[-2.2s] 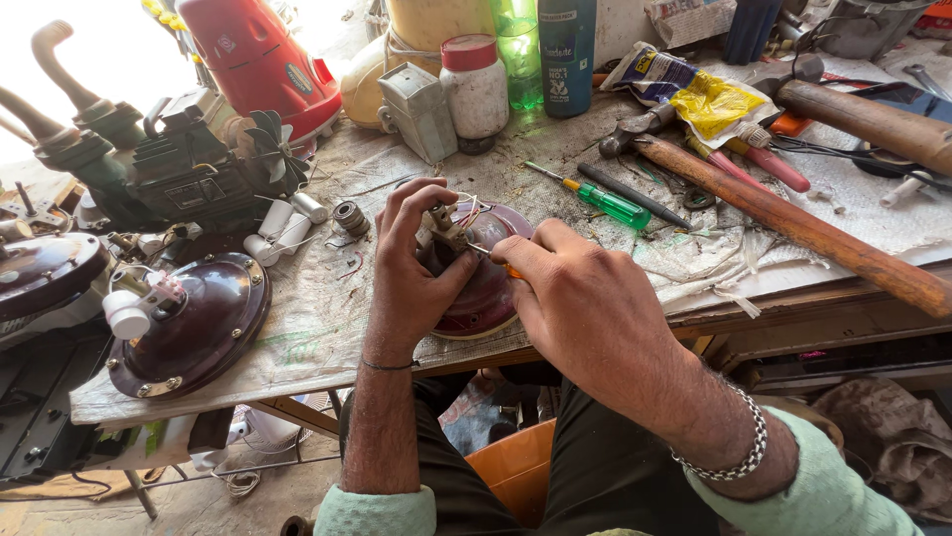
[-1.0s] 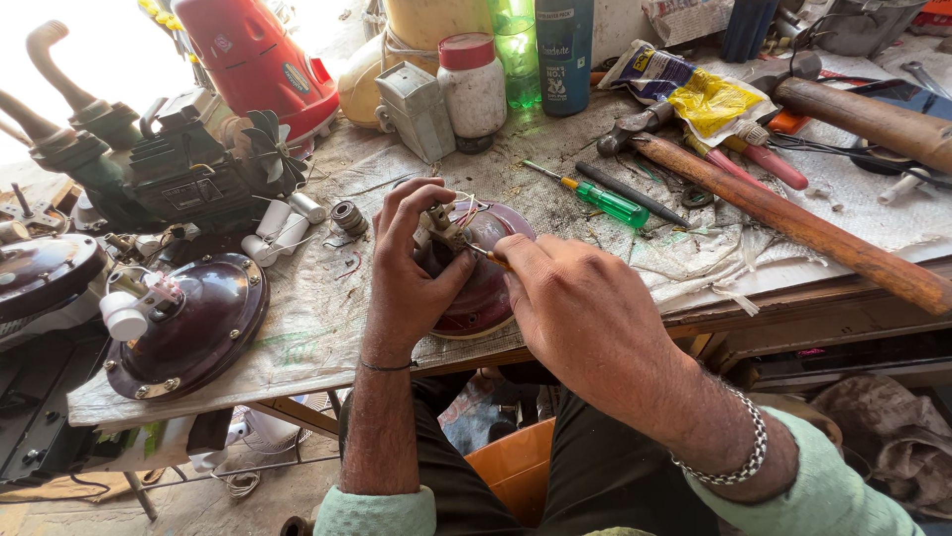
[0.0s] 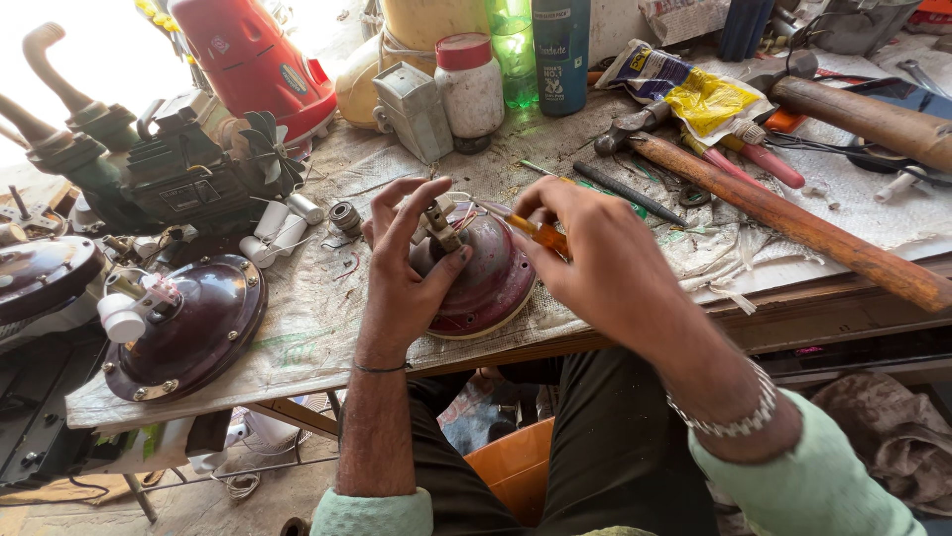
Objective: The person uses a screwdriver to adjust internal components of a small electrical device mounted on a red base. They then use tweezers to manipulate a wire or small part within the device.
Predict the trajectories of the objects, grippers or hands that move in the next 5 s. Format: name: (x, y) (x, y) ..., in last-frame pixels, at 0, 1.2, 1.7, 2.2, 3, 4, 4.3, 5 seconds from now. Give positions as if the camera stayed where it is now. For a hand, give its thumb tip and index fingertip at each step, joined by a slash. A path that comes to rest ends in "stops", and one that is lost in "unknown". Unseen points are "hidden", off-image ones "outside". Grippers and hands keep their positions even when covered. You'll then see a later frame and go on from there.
small orange-handled screwdriver: (533, 229) (508, 225) (507, 226) (501, 226) (508, 210) (518, 263) stops
left hand: (468, 259)/(447, 187) (447, 268)/(444, 198) (450, 268)/(446, 200) (458, 264)/(444, 200) (472, 265)/(482, 206) (464, 257)/(471, 209) stops
right hand: (516, 240)/(525, 211) (470, 241)/(490, 226) (470, 241)/(487, 230) (465, 243)/(479, 232) (474, 234)/(501, 193) (510, 277)/(511, 252) (506, 282)/(510, 255) (498, 271)/(511, 249)

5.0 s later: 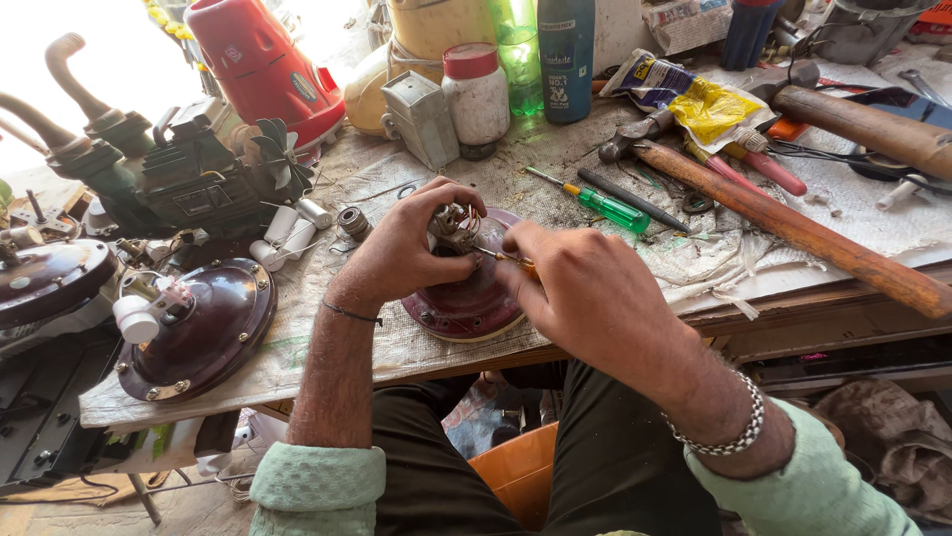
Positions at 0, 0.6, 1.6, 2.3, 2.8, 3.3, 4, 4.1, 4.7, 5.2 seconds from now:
small orange-handled screwdriver: (519, 264) (514, 263) (503, 258) (515, 267) (512, 267) (500, 258) (492, 252) (489, 250) (517, 253) (493, 248)
right hand: (503, 276)/(516, 254) (510, 279)/(518, 261) (520, 274)/(523, 260) (514, 279)/(516, 254) (505, 286)/(509, 250) (515, 277)/(510, 251) (523, 279)/(510, 253) (525, 283)/(502, 252) (518, 264)/(498, 248) (539, 287)/(514, 254)

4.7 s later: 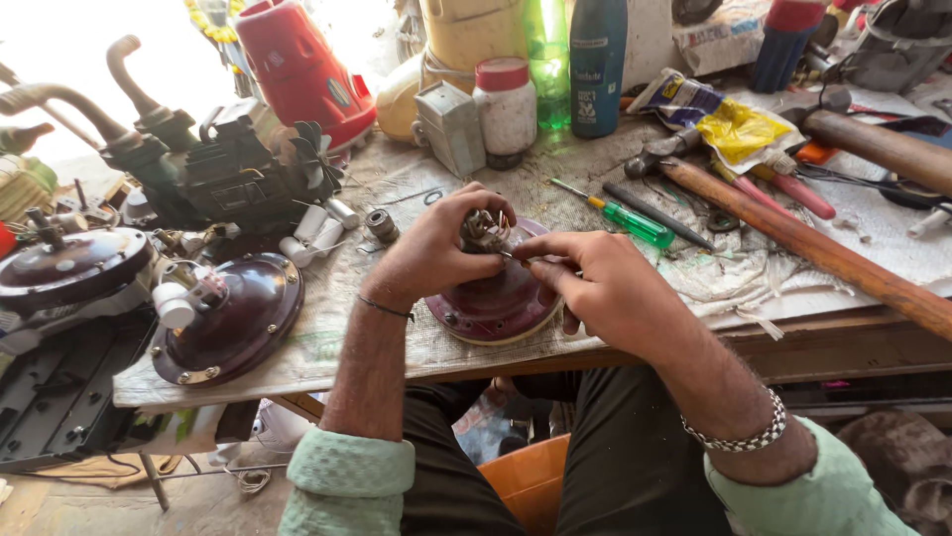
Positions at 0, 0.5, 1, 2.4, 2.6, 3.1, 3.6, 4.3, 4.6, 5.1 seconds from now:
small orange-handled screwdriver: (538, 262) (514, 256) (516, 255) (541, 225) (541, 228) (542, 252) (540, 269) (547, 253) (558, 249) hidden
left hand: (498, 263)/(509, 220) (502, 264)/(510, 220) (508, 263)/(517, 219) (500, 268)/(498, 206) (501, 267)/(496, 207) (499, 268)/(494, 209) (495, 273)/(493, 211) (498, 272)/(492, 211) (498, 271)/(491, 211) (474, 274)/(451, 200)
right hand: (539, 273)/(519, 256) (559, 297)/(535, 263) (544, 282)/(527, 255) (517, 242)/(518, 247) (514, 242)/(516, 243) (532, 251)/(526, 230) (524, 265)/(517, 231) (531, 249)/(513, 212) (530, 241)/(528, 204) (674, 209)/(682, 178)

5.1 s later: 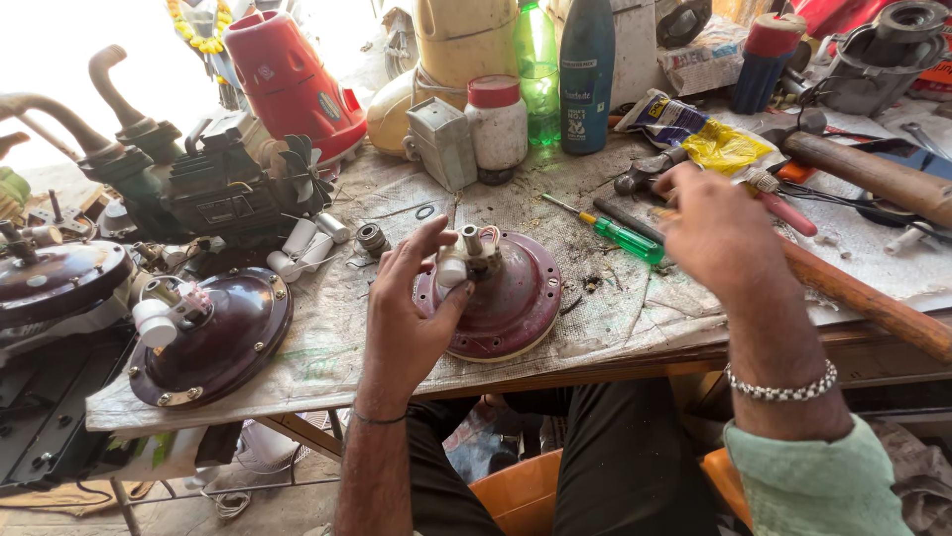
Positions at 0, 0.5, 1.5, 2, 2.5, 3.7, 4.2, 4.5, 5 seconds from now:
green-handled screwdriver: (605, 228) (603, 231) (580, 307) (523, 305) (486, 290) (487, 280) (489, 283) (481, 337) (506, 386)
left hand: (466, 289)/(443, 215) (466, 239)/(449, 187) (471, 228)/(470, 221) (473, 229)/(469, 222) (457, 254)/(456, 235) (496, 347)/(480, 321) (487, 357)/(473, 332) (488, 431)/(467, 399) (531, 460)/(530, 428)
right hand: (661, 224)/(668, 195) (622, 252)/(629, 225) (603, 357)/(591, 328) (527, 394)/(516, 302) (491, 405)/(481, 281) (715, 286)/(728, 224) (731, 307)/(748, 238) (793, 279)/(800, 238) (810, 238)/(823, 226)

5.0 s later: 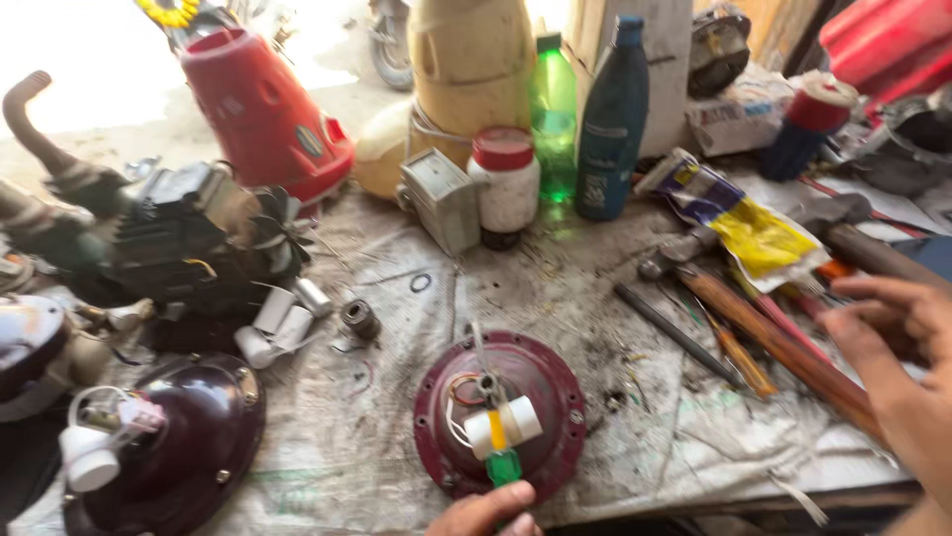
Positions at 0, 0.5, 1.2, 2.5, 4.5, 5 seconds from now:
green-handled screwdriver: (503, 462) (500, 441) (489, 387) (482, 391) (497, 439) (502, 444)
heavy hammer with thick wooden handle: (878, 253) (878, 253) (857, 276) (805, 330) stops
dark smartphone: (925, 253) (925, 253) (925, 253) hidden hidden (664, 118)
left hand: (524, 527)/(524, 493) (504, 516)/(507, 494) (490, 452)/(503, 420) (471, 458)/(490, 425) outside/(507, 484) outside/(514, 492)
right hand: (835, 320)/(847, 305) (915, 328)/(934, 314) (844, 305)/(890, 266) (809, 262)/(814, 232) unknown

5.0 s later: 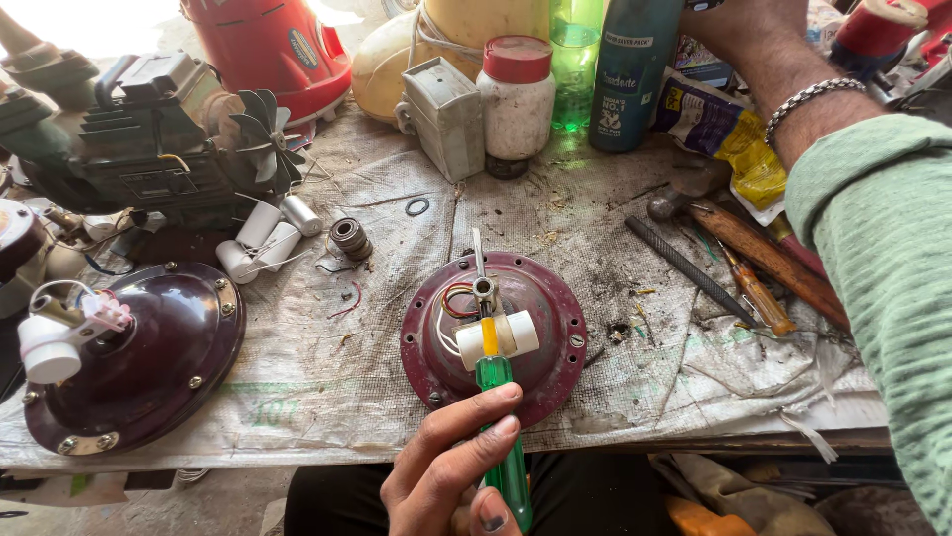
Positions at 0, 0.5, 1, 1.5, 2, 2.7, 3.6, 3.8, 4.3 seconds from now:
green-handled screwdriver: (494, 372) (492, 366) (493, 349) (492, 340) stops
crumpled yellow and blue tube: (732, 141) (732, 141) (747, 140) (919, 104) (873, 141) stops
dark smartphone: (699, 30) (712, 49) stops
black cord with white plug: outside outside outside outside outside outside (756, 497) (692, 485) outside
left hand: (488, 478)/(503, 422) (487, 464)/(502, 410) (493, 428)/(505, 381) (493, 410)/(504, 370) (487, 409)/(500, 369) (495, 413)/(496, 348) (526, 482)/(542, 467) (474, 509)/(500, 494) outside
right hand: (627, 46)/(663, 11) (659, 15)/outside (693, 135)/(727, 103) (862, 93)/(907, 76) (874, 226)/(900, 195) outside (804, 299)/(753, 281) (908, 340)/(834, 291) (917, 383)/(925, 290)

